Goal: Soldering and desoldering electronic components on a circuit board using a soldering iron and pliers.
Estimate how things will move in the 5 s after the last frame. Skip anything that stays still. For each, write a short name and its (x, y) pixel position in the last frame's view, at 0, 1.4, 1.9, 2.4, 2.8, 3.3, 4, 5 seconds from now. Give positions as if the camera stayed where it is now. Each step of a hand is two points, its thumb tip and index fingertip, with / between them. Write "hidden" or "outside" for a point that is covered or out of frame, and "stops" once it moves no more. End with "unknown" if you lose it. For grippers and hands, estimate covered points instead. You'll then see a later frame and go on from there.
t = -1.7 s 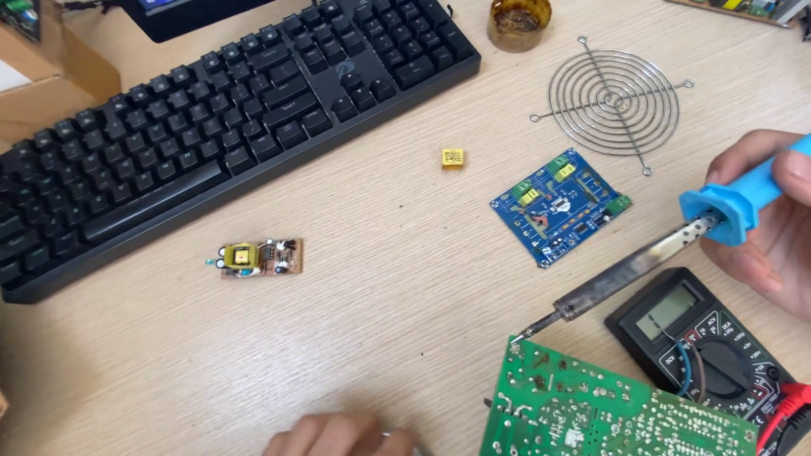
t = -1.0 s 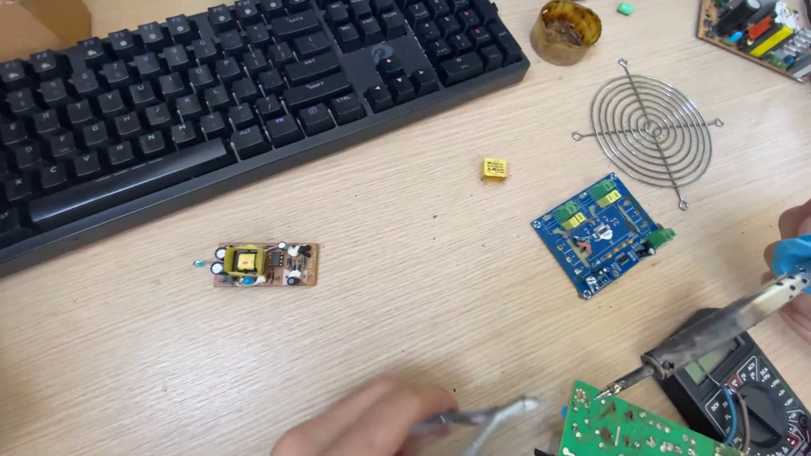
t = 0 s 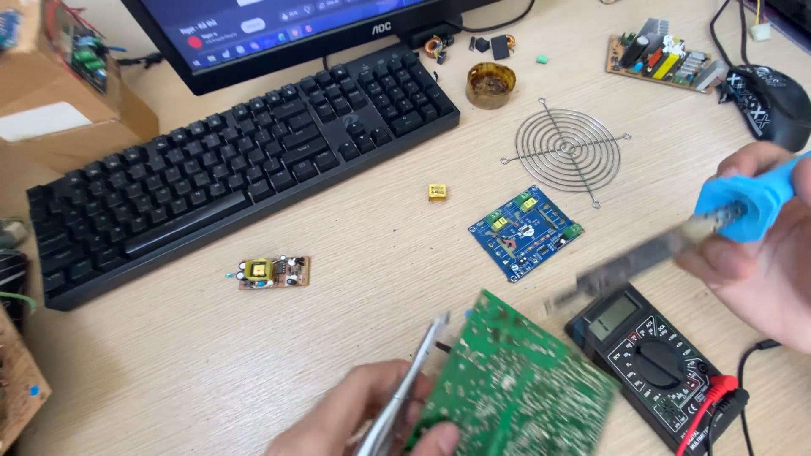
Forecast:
blue-handled soldering iron: (703, 228) (745, 259) (738, 246) (711, 224) (709, 223) (696, 243) (697, 251) (692, 254)
silver metal pliers: (399, 395) (484, 445) (520, 447) (576, 453) (399, 360) (437, 352) (419, 358) (428, 356)
green power supply board with heatsinks: (520, 390) (434, 379) (430, 381) (466, 373) (496, 374) stops
left hand: (434, 409)/(423, 376) (426, 447)/(425, 449) (433, 432)/(440, 423) (482, 413)/(491, 392) (423, 396)/(414, 346) (456, 368)/(443, 356) (444, 363)/(449, 365) (453, 355)/(456, 338)
right hand: (792, 176)/(722, 195) outside outside/(808, 186) outside/(757, 189) outside/(757, 187) outside/(747, 199) outside/(751, 203) outside/(750, 212)

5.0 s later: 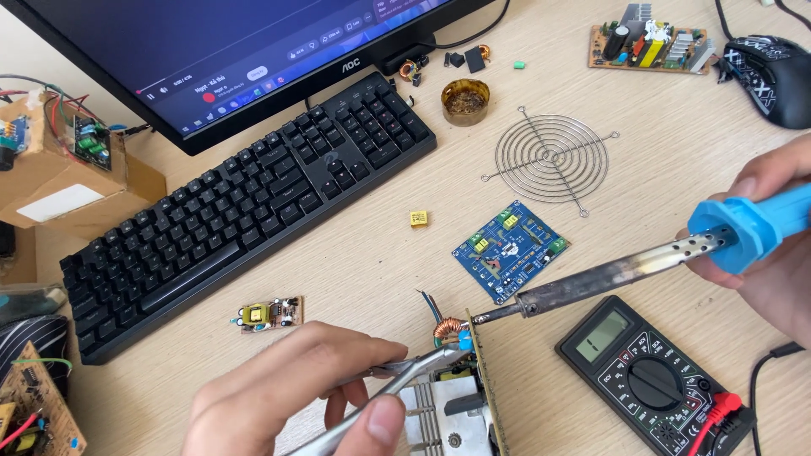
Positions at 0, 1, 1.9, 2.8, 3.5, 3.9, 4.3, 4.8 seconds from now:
blue-handled soldering iron: (684, 248) (690, 253) (644, 259) (647, 247) (615, 177) (604, 179) stops
silver metal pliers: (378, 390) (356, 366) (399, 354) (411, 350) (414, 346) (413, 350) stops
green power supply board with heatsinks: (459, 399) (457, 394) (535, 389) (545, 383) (551, 389) stops
left hand: (395, 390)/(412, 368) (383, 353)/(398, 366) (402, 343)/(435, 355) (412, 336)/(444, 354) (416, 337)/(446, 354) (416, 342)/(448, 360) stops
right hand: outside/(745, 197) (801, 193)/(746, 191) (718, 185)/(653, 216) (712, 173)/(657, 202) (672, 78)/(625, 111) (652, 82)/(614, 113) (651, 75)/(620, 106) (649, 80)/(621, 109)

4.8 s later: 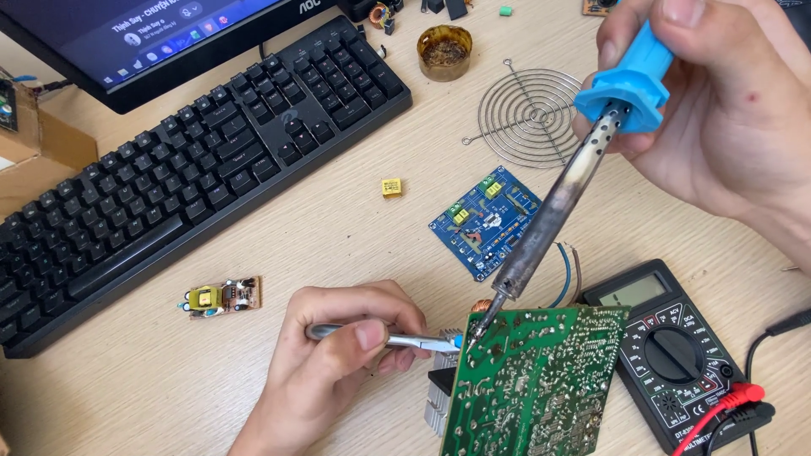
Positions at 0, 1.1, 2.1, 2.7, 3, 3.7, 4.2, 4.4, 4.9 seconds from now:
blue-handled soldering iron: (601, 134) (608, 136) (632, 150) (676, 150) (657, 161) (647, 159) (637, 167) stops
right hand: (661, 9)/(622, 50) (685, 7)/(635, 44) (733, 43)/(658, 57) (777, 44)/(714, 58) (752, 75)/(689, 69) (739, 79)/(674, 70) (733, 82)/(668, 72) (735, 85)/(668, 72) (732, 83)/(662, 76)

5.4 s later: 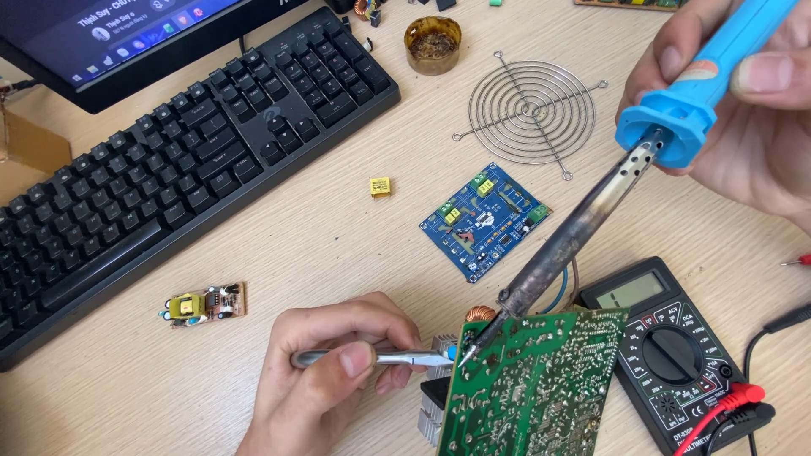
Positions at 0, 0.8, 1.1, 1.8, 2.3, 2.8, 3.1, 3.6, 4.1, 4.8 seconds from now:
left hand: (363, 353)/(413, 357) (368, 354)/(419, 356) (369, 353)/(417, 357) (366, 352)/(417, 355) (367, 354)/(419, 357) (368, 354)/(418, 354) (365, 353)/(417, 356) (364, 353)/(414, 357) (372, 363)/(427, 364) (362, 357)/(411, 334)

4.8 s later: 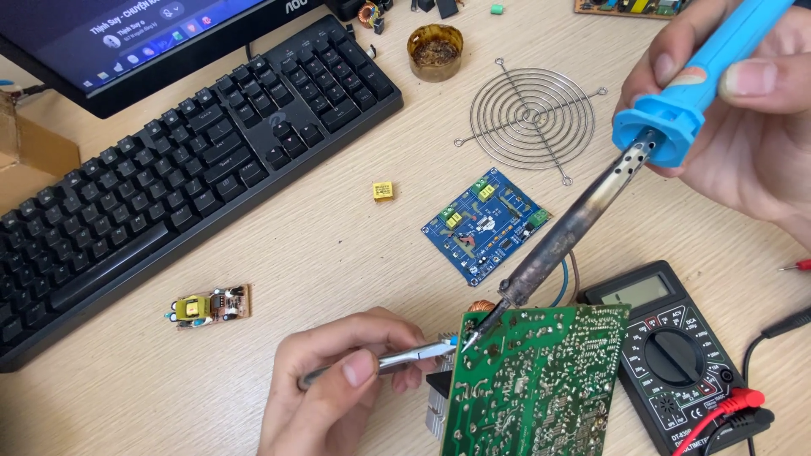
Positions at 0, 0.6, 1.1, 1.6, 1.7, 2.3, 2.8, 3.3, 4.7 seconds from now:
blue-handled soldering iron: (632, 161) (635, 162) (627, 162) (632, 163) (633, 161) (616, 163) (606, 161) (579, 173) (584, 173)
silver metal pliers: (378, 364) (374, 353) (374, 368) (379, 366) (380, 367) (388, 371) (387, 368) (385, 376) (373, 383)
green power supply board with heatsinks: (535, 380) (535, 381) (535, 384) (538, 380) (537, 381) (527, 376) (512, 354) (516, 367) (513, 369)
left hand: (360, 361)/(409, 337) (366, 343)/(411, 337) (371, 363)/(419, 354) (370, 361)/(396, 343) (362, 356)/(387, 340) (390, 369)/(428, 356) (376, 374)/(409, 348) (374, 376)/(405, 334) (372, 378)/(403, 358)
right hand: (730, 80)/(662, 75) (729, 79)/(662, 75) (725, 79)/(659, 70) (721, 80)/(658, 76) (728, 81)/(662, 77) (704, 87)/(643, 76) (696, 90)/(638, 81) (656, 110)/(602, 101) (668, 107)/(609, 106)

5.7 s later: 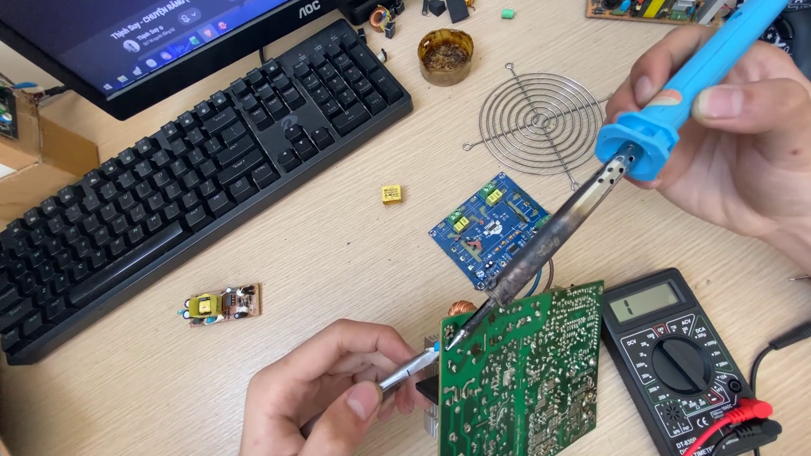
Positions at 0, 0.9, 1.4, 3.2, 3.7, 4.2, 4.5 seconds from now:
blue-handled soldering iron: (611, 174) (638, 174) (683, 164) hidden (757, 251) (752, 241) (769, 263)
silver metal pliers: (380, 386) (381, 385) (378, 400) hidden (500, 438) outside outside
green power supply board with heatsinks: (520, 376) (512, 379) (492, 374) hidden (560, 313) (599, 336) (604, 318)
left hand: (379, 384)/(412, 362) (366, 387)/(411, 359) (352, 419)/(399, 373) unknown
right hand: (701, 108)/(640, 96) (750, 97)/(686, 77) outside/(750, 59) unknown

